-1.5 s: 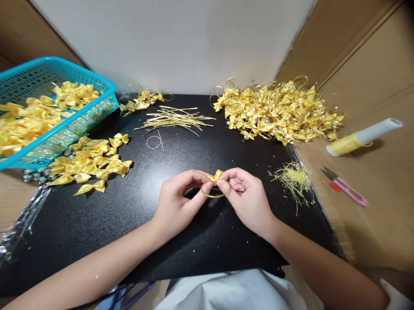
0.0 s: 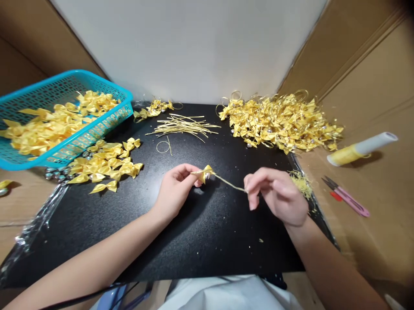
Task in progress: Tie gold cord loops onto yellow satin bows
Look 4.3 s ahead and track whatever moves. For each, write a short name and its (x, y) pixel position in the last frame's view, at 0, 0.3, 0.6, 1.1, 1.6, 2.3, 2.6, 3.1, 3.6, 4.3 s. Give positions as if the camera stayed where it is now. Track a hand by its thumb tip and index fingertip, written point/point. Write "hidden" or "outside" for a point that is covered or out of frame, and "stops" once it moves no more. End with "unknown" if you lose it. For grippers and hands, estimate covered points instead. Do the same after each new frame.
yellow satin bow with bell: (206, 173) (212, 174) (217, 180) (218, 180) (221, 195) (235, 184) (230, 185) (235, 184) (234, 185) (224, 183)
thin gold cord: (229, 183) (220, 193) (220, 202) (222, 200) (231, 178) (236, 165) (234, 166) (233, 168) (246, 172) (240, 172)
left hand: (202, 172)/(201, 177) (210, 179)/(207, 181) (216, 190)/(213, 191) (213, 188)/(211, 189) (224, 195)/(222, 194) (238, 188)/(240, 179) (231, 184)/(231, 179) (231, 186)/(231, 187) (233, 184)/(229, 188) (229, 178)/(227, 175)
right hand: (260, 180)/(246, 183) (227, 186)/(226, 179) (222, 186)/(221, 187) (228, 187)/(228, 192) (239, 176)/(240, 180) (249, 177)/(245, 173) (238, 180)/(237, 183) (241, 180)/(241, 186) (262, 164)/(259, 169) (256, 167)/(254, 171)

